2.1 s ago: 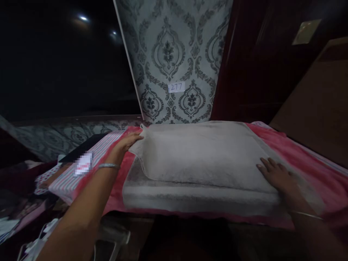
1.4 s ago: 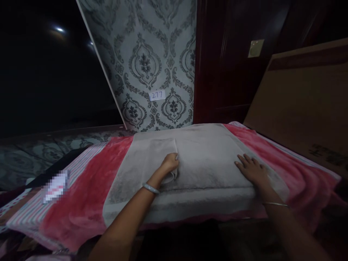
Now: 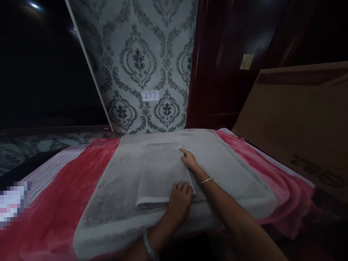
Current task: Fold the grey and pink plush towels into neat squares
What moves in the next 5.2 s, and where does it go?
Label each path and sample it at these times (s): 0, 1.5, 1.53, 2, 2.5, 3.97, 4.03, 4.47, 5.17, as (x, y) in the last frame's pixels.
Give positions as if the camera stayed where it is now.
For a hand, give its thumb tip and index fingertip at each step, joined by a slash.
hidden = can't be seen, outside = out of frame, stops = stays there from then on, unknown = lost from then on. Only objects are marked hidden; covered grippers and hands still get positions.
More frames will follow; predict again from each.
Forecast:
grey plush towel: (185, 168) (185, 168) (185, 168) (185, 168) (184, 169) (188, 168) (188, 167) (190, 167) (176, 173)
left hand: (189, 192)/(190, 192) (167, 189)/(165, 174) (167, 189)/(165, 174) (146, 177)/(145, 172) (151, 181)/(149, 180) (151, 157)/(150, 157) (153, 155)/(152, 156) (156, 149)/(155, 147) (140, 161)/(137, 162)
right hand: (183, 157)/(179, 149) (167, 160)/(168, 152) (167, 160)/(168, 152) (168, 160)/(168, 152) (147, 198)/(149, 178) (153, 205)/(151, 183) (155, 203)/(151, 182) (167, 194)/(155, 180) (174, 169)/(176, 162)

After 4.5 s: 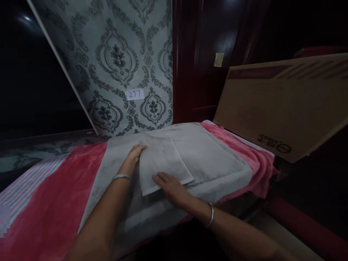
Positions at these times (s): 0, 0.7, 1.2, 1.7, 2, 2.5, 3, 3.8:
grey plush towel: (182, 158) (171, 166) (173, 166) stops
left hand: (148, 147)/(147, 146) (133, 162)/(130, 163) (132, 163)/(130, 163) (134, 167)/(128, 161) (133, 175)/(124, 166) (145, 162)/(146, 158) (159, 143)/(158, 144) (160, 142)/(161, 143)
right hand: (166, 186)/(152, 176) (168, 163)/(169, 156) (167, 159)/(166, 152) (170, 165)/(170, 154) (172, 170)/(173, 158) (171, 173)/(170, 161) (172, 176)/(167, 171) (174, 177)/(168, 172)

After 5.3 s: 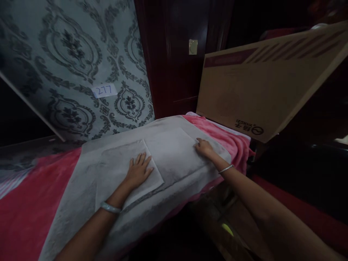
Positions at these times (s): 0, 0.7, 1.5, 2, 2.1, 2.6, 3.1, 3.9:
grey plush towel: (155, 161) (155, 163) (139, 168) (137, 169) stops
left hand: (151, 167)/(150, 157) (127, 156)/(134, 150) (135, 160)/(132, 151) (132, 163)/(132, 153) (132, 164)/(132, 153) (130, 155)/(127, 147) (128, 152)/(130, 146) (145, 154)/(143, 147)
right hand: (195, 146)/(195, 140) (181, 139)/(176, 139) (148, 176)/(143, 172) (140, 191)/(137, 190) (139, 187)/(135, 190) (134, 204)/(130, 193) (134, 195)/(133, 199) (141, 183)/(138, 168)

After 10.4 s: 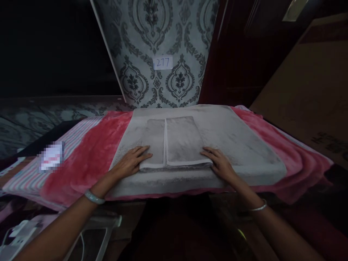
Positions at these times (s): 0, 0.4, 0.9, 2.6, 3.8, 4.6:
grey plush towel: (173, 141) (173, 140) (171, 141) (174, 134) (176, 137) (176, 137)
left hand: (137, 163)/(152, 155) (140, 162)/(152, 152) (147, 155)/(151, 149) unknown
right hand: (214, 164)/(199, 152) (208, 160)/(197, 152) (199, 154)/(194, 150) (197, 129)/(195, 129) (202, 156)/(208, 139) (197, 159)/(194, 156)

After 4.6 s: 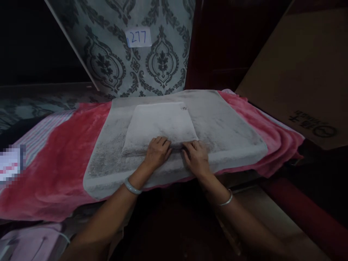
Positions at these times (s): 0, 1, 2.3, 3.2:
grey plush towel: (160, 128) (161, 128) (158, 134) (157, 139)
left hand: (170, 148)/(170, 145) (161, 149)/(168, 144) (155, 172)/(155, 167) (156, 159)/(156, 161)
right hand: (185, 149)/(181, 147) (182, 149)/(178, 146) (177, 157)/(173, 158) (173, 109)/(171, 110)

